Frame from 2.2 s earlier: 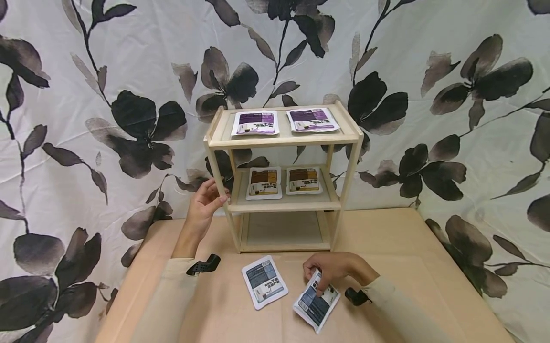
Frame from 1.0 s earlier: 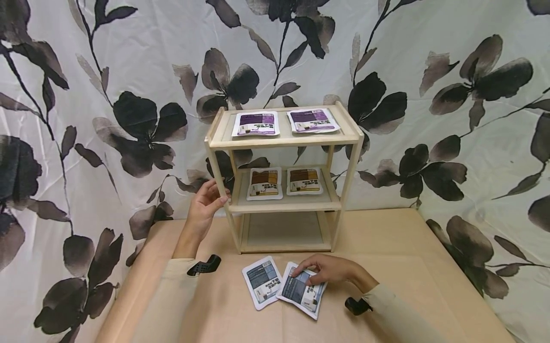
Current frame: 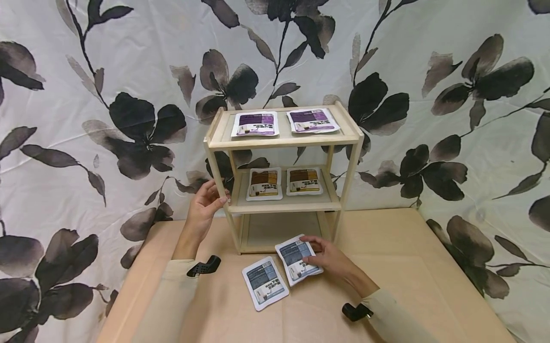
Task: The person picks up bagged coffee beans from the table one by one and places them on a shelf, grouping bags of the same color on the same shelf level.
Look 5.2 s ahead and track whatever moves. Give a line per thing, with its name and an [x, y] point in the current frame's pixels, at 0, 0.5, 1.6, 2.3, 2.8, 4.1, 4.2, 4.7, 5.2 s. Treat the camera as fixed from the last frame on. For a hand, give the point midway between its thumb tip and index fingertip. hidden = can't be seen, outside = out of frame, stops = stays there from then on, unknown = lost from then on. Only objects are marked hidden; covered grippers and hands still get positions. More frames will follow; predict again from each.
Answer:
blue-gray and white coffee bag: [299, 259] [297, 248] [298, 231] [300, 228] stops
right hand: [308, 251] [309, 241] [311, 225] [313, 223] [314, 224] [305, 231] [304, 233] [297, 243] [290, 253]

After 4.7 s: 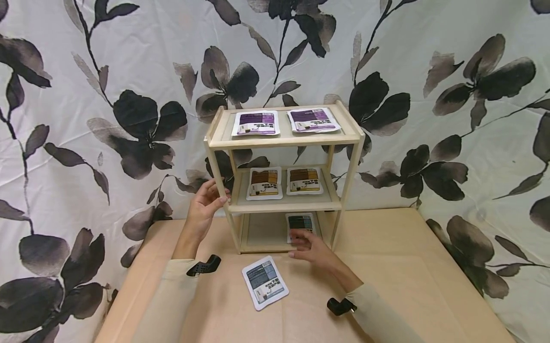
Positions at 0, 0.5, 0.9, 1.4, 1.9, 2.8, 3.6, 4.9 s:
blue-gray and white coffee bag: [265, 282] [265, 282] [265, 282] [264, 281] [262, 283] [265, 283] [269, 273] [271, 238]
right hand: [297, 243] [290, 253] [282, 261] [278, 266] [275, 273] [275, 276] [280, 266] [284, 235]

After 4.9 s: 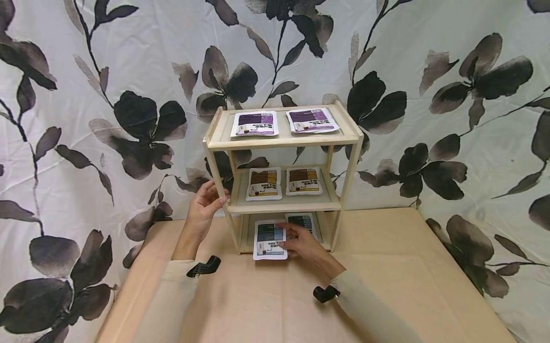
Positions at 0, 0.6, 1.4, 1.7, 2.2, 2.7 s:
blue-gray and white coffee bag: [271, 239] [270, 234] [268, 228] [267, 229] [265, 229] [262, 228]
right hand: [284, 235] [284, 229] stops

